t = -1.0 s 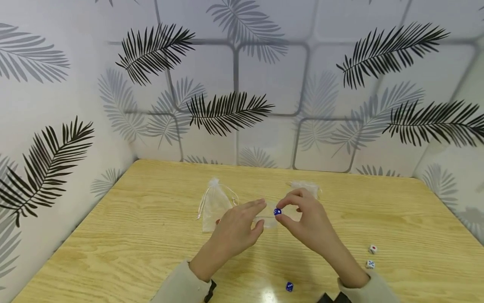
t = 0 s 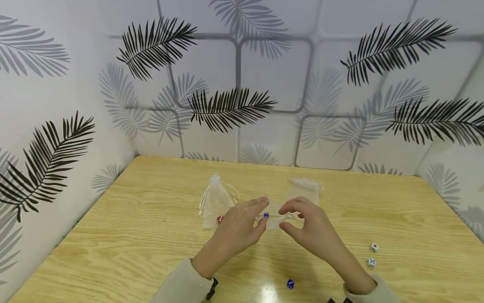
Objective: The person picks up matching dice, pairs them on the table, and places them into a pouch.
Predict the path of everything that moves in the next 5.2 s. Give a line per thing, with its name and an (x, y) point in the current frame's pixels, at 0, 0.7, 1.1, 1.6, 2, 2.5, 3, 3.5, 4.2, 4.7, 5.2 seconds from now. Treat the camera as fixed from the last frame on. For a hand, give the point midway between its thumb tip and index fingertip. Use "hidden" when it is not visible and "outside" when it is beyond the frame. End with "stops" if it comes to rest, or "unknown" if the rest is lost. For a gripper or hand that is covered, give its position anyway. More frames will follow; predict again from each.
blue die: (290, 284) (290, 284) (290, 284) (291, 285) (290, 283) (288, 255) (283, 223) (275, 211) hidden hidden (261, 217)
right hand: (278, 215) (287, 255) (284, 272) (285, 277) (285, 275) (285, 250) (279, 219) (273, 208) (272, 210) (275, 210) (276, 204)

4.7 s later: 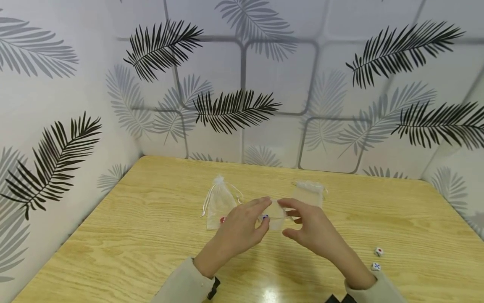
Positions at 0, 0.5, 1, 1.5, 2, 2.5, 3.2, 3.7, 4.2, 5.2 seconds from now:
blue die: (266, 217) (271, 220) (271, 222) (271, 227) (273, 227) (274, 227) (272, 228) (273, 241) (267, 238) (267, 219)
blue die: hidden (265, 219) (265, 221) (265, 225) (267, 226) (269, 226) (267, 228) (267, 241) (261, 238) (261, 219)
sheer white drawstring pouch: (275, 216) (274, 214) (275, 214) (276, 215) (276, 214) (276, 218) (274, 219) (274, 225) (267, 220) (268, 206)
left hand: (270, 206) (265, 206) (265, 203) (263, 200) (257, 197) (252, 207) (243, 203) (230, 197) (226, 191) (230, 183)
right hand: (279, 212) (280, 206) (284, 205) (289, 202) (295, 198) (298, 200) (307, 203) (314, 201) (304, 193) (305, 187)

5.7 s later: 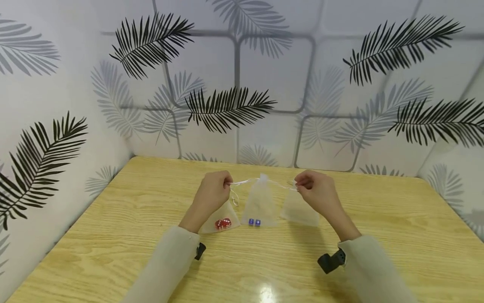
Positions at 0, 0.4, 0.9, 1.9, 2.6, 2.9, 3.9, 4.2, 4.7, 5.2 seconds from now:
white die: (376, 268) (376, 268) (376, 268) (376, 268) (376, 268) (376, 268) (375, 267) (375, 268) (363, 267) (328, 260)
left hand: (232, 182) (240, 196) (247, 201) (296, 214) (297, 225) (297, 228) (294, 230) (293, 229) stops
right hand: (294, 182) (283, 193) (284, 196) (335, 211) (351, 229) (355, 239) (361, 257) (363, 260) (352, 257) (321, 253)

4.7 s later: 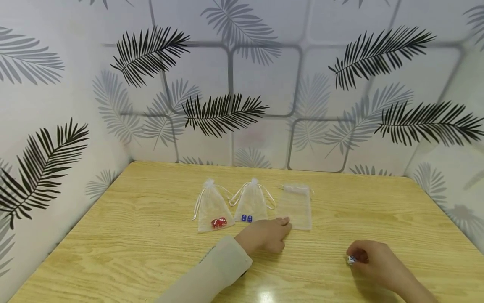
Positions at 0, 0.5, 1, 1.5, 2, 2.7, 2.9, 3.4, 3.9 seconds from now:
white die: (352, 260) (319, 254) (295, 271) (286, 287) stops
right hand: (342, 252) (312, 248) (290, 264) (281, 279) (283, 280) (294, 277) (303, 268) (340, 244) (360, 230)

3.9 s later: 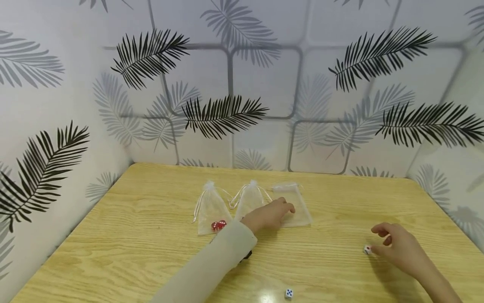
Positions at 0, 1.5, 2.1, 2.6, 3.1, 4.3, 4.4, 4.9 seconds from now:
sheer white drawstring pouch: (292, 204) (293, 205) (292, 204) (294, 207) (296, 216) (290, 225) stops
white die: (368, 249) (338, 261) (308, 281) (299, 292) stops
left hand: (284, 212) (279, 216) (280, 215) (282, 214) (281, 215) (274, 220) (273, 221) (271, 225)
right hand: (361, 233) (330, 255) (300, 272) (292, 284) (291, 285) (304, 222) (300, 220) (289, 210)

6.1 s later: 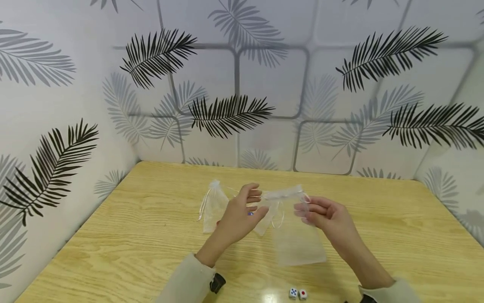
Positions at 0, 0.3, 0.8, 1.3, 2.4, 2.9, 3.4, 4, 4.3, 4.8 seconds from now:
sheer white drawstring pouch: (295, 228) (288, 231) (281, 225) (281, 226) (288, 219) stops
left hand: (265, 193) (267, 195) (273, 204) (279, 210) stops
right hand: (299, 201) (294, 205) (296, 202) (293, 210) (287, 214) (285, 214) (298, 219) (295, 265) (295, 279) (295, 284)

